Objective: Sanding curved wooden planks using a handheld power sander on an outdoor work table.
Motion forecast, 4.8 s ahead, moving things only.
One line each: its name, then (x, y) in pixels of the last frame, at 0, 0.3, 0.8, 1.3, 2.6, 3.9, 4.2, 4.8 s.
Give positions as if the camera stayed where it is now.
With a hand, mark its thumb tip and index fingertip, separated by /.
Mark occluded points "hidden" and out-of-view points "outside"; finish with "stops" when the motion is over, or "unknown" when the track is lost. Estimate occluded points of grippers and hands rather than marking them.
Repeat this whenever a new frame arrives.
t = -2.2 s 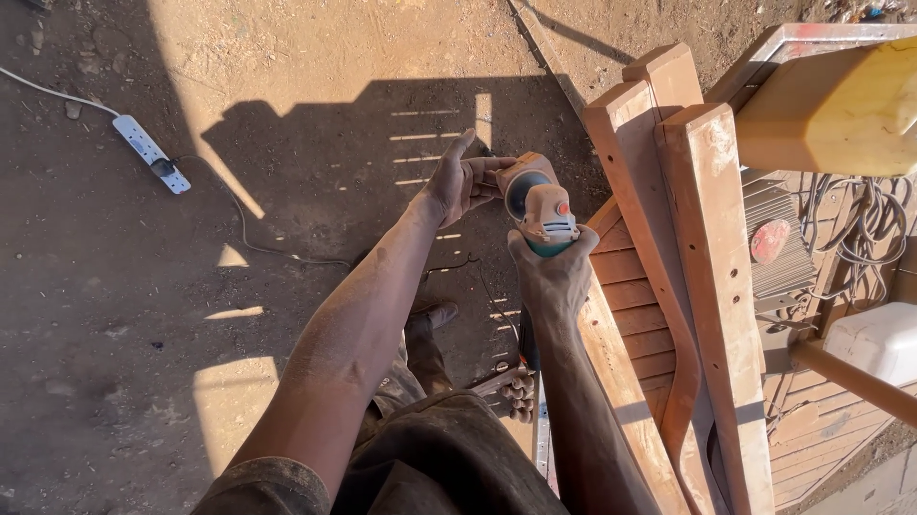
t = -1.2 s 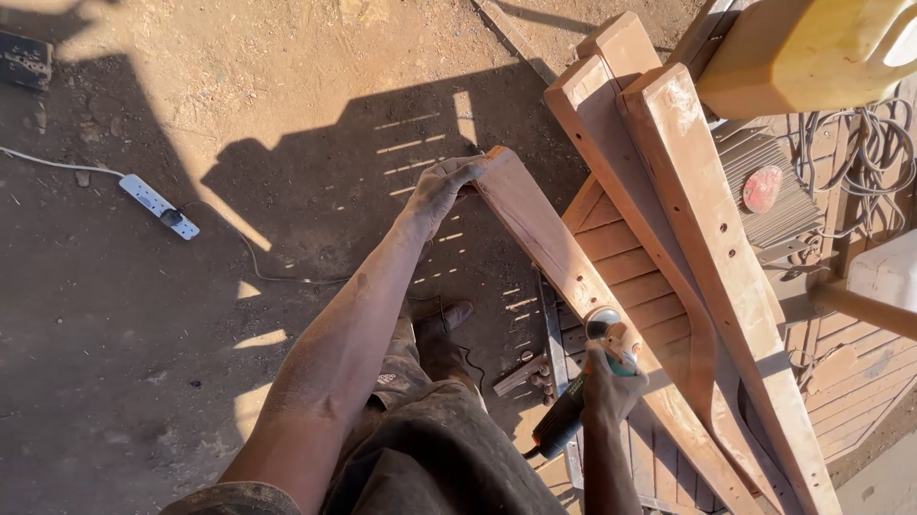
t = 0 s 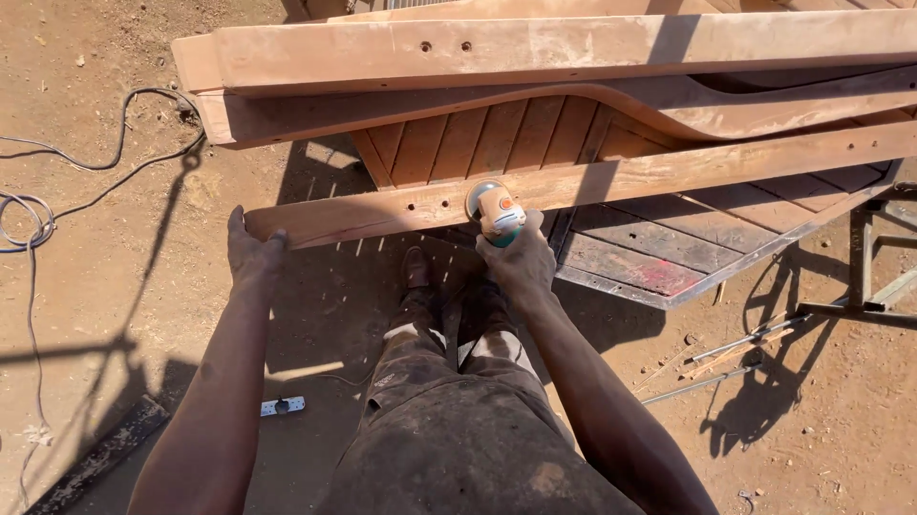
handheld power sander: (500, 219) (566, 214) (501, 222) (636, 213) (629, 193) (638, 213) (588, 206) (545, 198)
long narrow wooden plank with drilled holes: (587, 183) (595, 179) (595, 182) (593, 186) (660, 173) (578, 190) (589, 180) (589, 180)
left hand: (282, 230)/(242, 209) (280, 231)/(251, 204) (282, 234)/(253, 207) (281, 233)/(255, 209) (511, 228)/(487, 163) (442, 235)/(441, 181) (550, 277)/(514, 243) (590, 299)/(564, 284)
right hand: (484, 238)/(525, 223) (542, 231)/(584, 220) (485, 241)/(521, 229) (603, 222)/(649, 222) (618, 208)/(651, 195) (615, 227)/(653, 217) (566, 222)/(607, 211) (517, 212)/(564, 199)

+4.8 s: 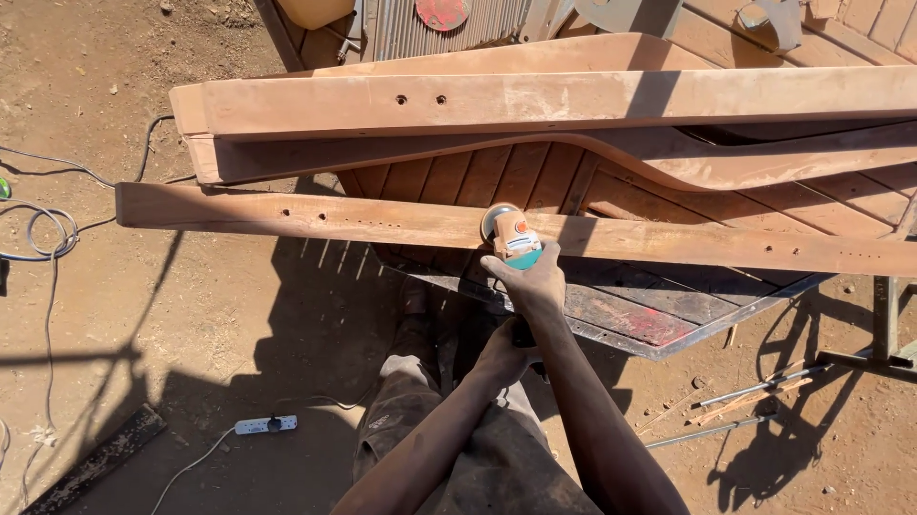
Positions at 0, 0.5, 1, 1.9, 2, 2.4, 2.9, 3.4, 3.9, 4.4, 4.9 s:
handheld power sander: (517, 245) (559, 249) (529, 248) (644, 247) (622, 249) (770, 261) (666, 239) (797, 267) (728, 262) (880, 278) (792, 253)
long narrow wooden plank with drilled holes: (559, 235) (559, 235) (555, 227) (576, 235) (570, 237) (578, 240) (571, 234) (568, 239) (611, 239) (616, 239) (636, 244)
left hand: (557, 351)/(536, 331) (502, 302)/(478, 283) (435, 234)/(372, 202) (435, 238)/(375, 205) (432, 243)/(373, 204) (441, 246)/(381, 201) (446, 241)/(375, 209) (441, 243)/(372, 210) (575, 244)/(500, 217) (589, 253)/(525, 221) (585, 256)/(522, 221)
right hand: (485, 259)/(537, 247) (519, 263)/(567, 256) (546, 242)/(549, 248) (621, 264)/(662, 261) (602, 266)/(639, 258) (741, 271)/(782, 276) (647, 252)/(682, 255) (767, 271)/(810, 282) (713, 275)/(741, 272) (848, 281)/(882, 297) (778, 269)/(802, 264)

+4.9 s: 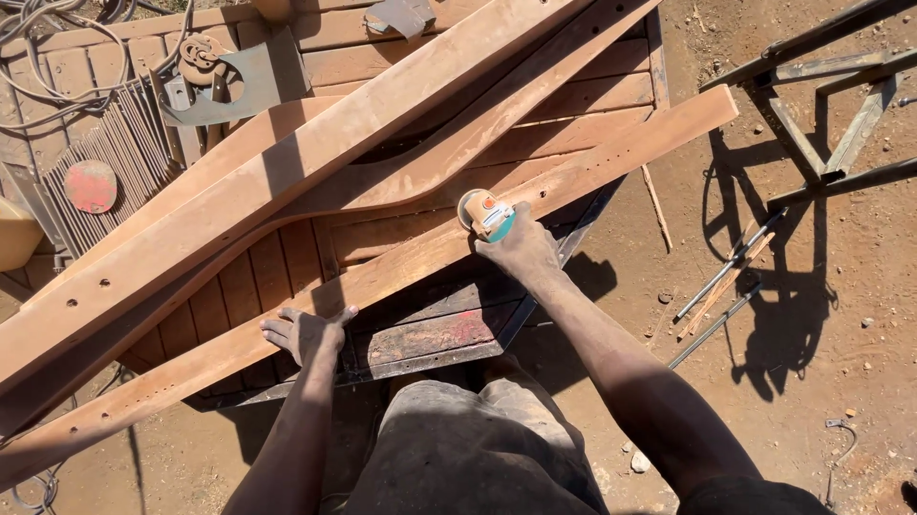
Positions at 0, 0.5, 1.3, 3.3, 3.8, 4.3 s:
handheld power sander: (490, 217) (618, 172) (642, 169) (683, 145) (747, 114) (735, 115)
right hand: (476, 245)/(516, 217) (589, 191)/(637, 186) (611, 193)/(657, 189) (661, 166)/(697, 156) (721, 132)/(763, 131) (708, 135)/(751, 133)

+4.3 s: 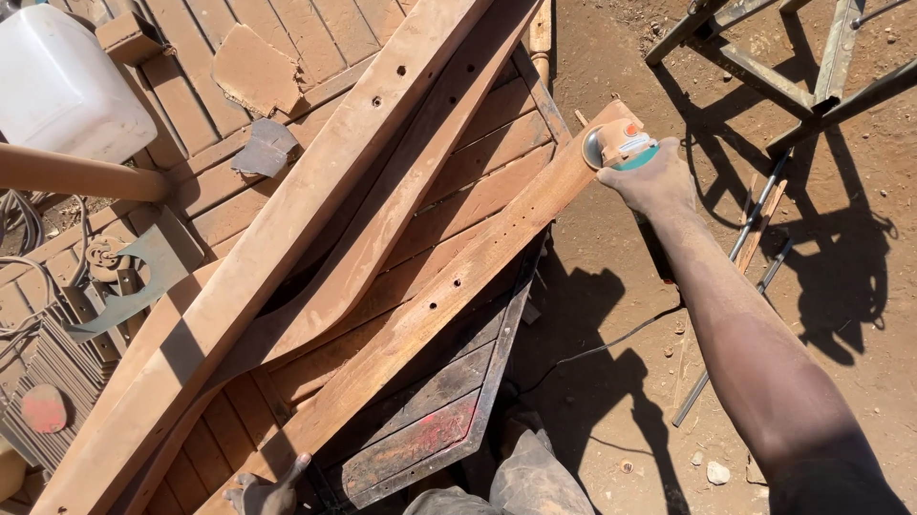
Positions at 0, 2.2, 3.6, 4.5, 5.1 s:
handheld power sander: (626, 146) (520, 263) (364, 392) (343, 425) (270, 482)
long narrow wooden plank with drilled holes: (327, 409) (326, 407) (302, 431) (310, 423) (311, 425)
left hand: (307, 449)/(258, 483) outside (300, 456)/(235, 478) outside outside
right hand: (602, 178)/(654, 156) (492, 294)/(550, 268) (353, 437)/(393, 377) (329, 466)/(372, 415) outside/(302, 470)

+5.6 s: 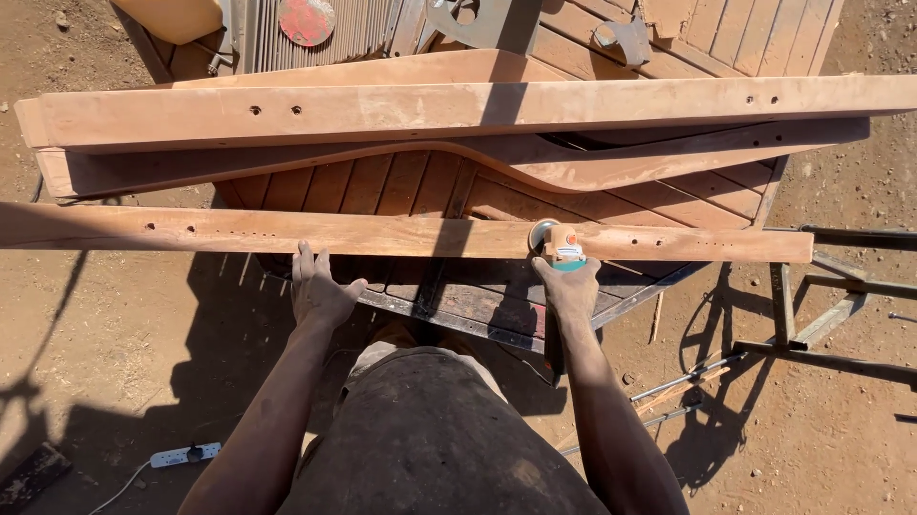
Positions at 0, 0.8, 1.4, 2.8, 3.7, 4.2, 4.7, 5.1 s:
handheld power sander: (566, 252) (520, 261) (550, 255) (456, 257) (502, 258) (396, 249) (462, 257) (354, 249)
left hand: (364, 283)/(325, 252) (372, 341)/(347, 328) (285, 361)/(265, 357) (101, 260)/(45, 225) (200, 266)/(139, 220) (196, 272)/(136, 228) (189, 269)/(144, 223) (200, 268)/(158, 221)
right hand: (532, 263)/(577, 264) (497, 285)/(539, 271) (521, 267)/(566, 271) (415, 258)/(468, 263) (463, 263)/(514, 275) (397, 247)/(412, 253) (420, 270)/(472, 280) (329, 267)/(380, 261)

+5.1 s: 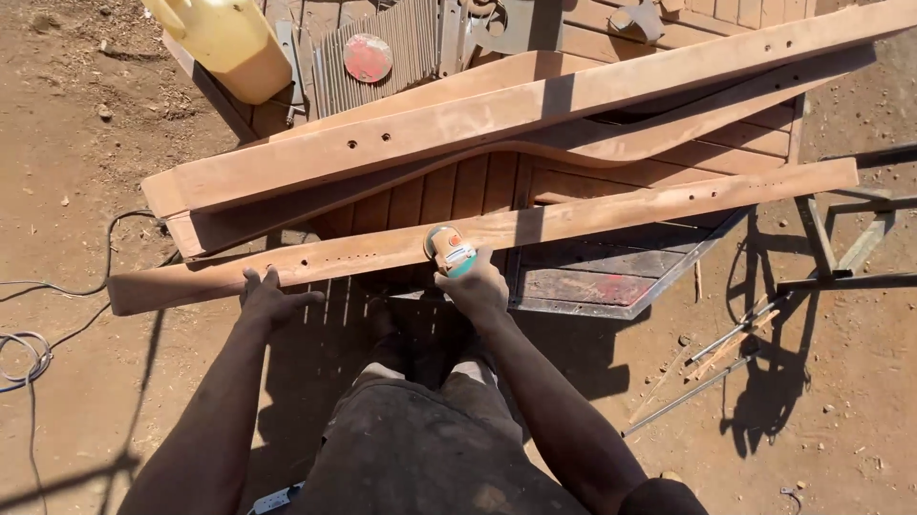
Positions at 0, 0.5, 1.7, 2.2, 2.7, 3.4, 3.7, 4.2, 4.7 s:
handheld power sander: (453, 253) (576, 234) (544, 235) (523, 237) (536, 235) (572, 230) (537, 230) (472, 237) (533, 234)
right hand: (436, 274)/(476, 260) (547, 246)/(590, 250) (520, 247)/(555, 247) (507, 254)/(539, 245) (515, 251)/(551, 249) (543, 246)/(591, 243) (505, 241)/(554, 241) (453, 261)/(496, 244) (501, 250)/(527, 246)

